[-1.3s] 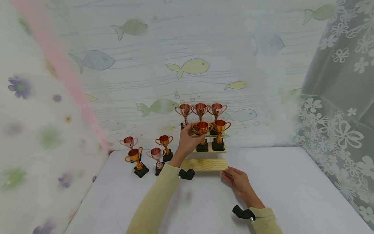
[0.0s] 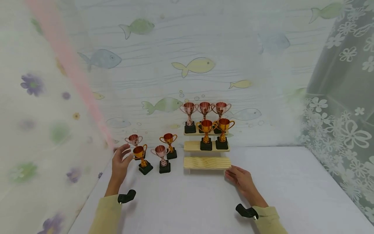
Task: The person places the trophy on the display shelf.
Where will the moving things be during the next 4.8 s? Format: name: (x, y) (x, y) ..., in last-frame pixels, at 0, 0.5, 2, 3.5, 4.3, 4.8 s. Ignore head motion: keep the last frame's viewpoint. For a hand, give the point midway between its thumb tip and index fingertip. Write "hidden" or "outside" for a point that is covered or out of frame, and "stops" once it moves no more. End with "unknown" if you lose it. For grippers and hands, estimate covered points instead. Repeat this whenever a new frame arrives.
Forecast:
gold trophy with black base: (143, 160) (143, 159) (136, 144) (191, 137) stops
left hand: (129, 148) (138, 151) (129, 137) (188, 128) (188, 126) (171, 120)

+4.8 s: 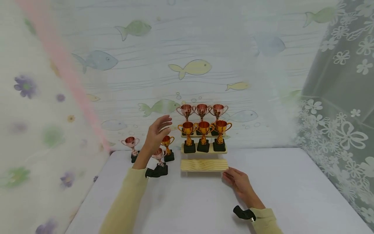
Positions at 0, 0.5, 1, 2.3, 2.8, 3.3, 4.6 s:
rose-pink trophy with black base: (133, 150) (133, 150) (133, 150) (128, 145) (125, 132) (157, 134) (220, 154)
left hand: (168, 122) (121, 134) (120, 140) (125, 137) (120, 125) (154, 127) (221, 146)

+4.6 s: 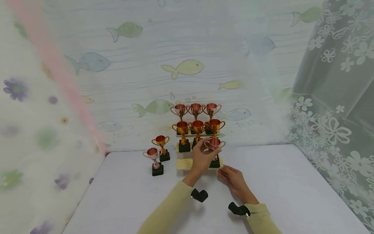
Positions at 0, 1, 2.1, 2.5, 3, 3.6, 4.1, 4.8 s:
rose-pink trophy with black base: (155, 161) (155, 161) (155, 161) (155, 161) (155, 161) (156, 157) (169, 155) (195, 151)
left hand: (215, 144) (207, 149) (145, 149) (151, 154) (153, 154) (155, 150) (167, 146) (194, 143)

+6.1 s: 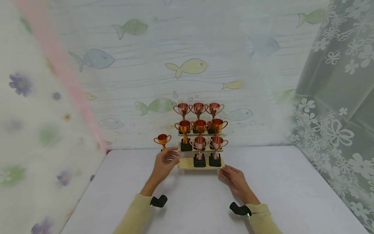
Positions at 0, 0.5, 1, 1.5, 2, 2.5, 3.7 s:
gold trophy with black base: (164, 146) (164, 146) (164, 146) (165, 146) (161, 144) (178, 152) hidden
left hand: (177, 152) (153, 148) (161, 139) (165, 139) (161, 136) (176, 143) unknown

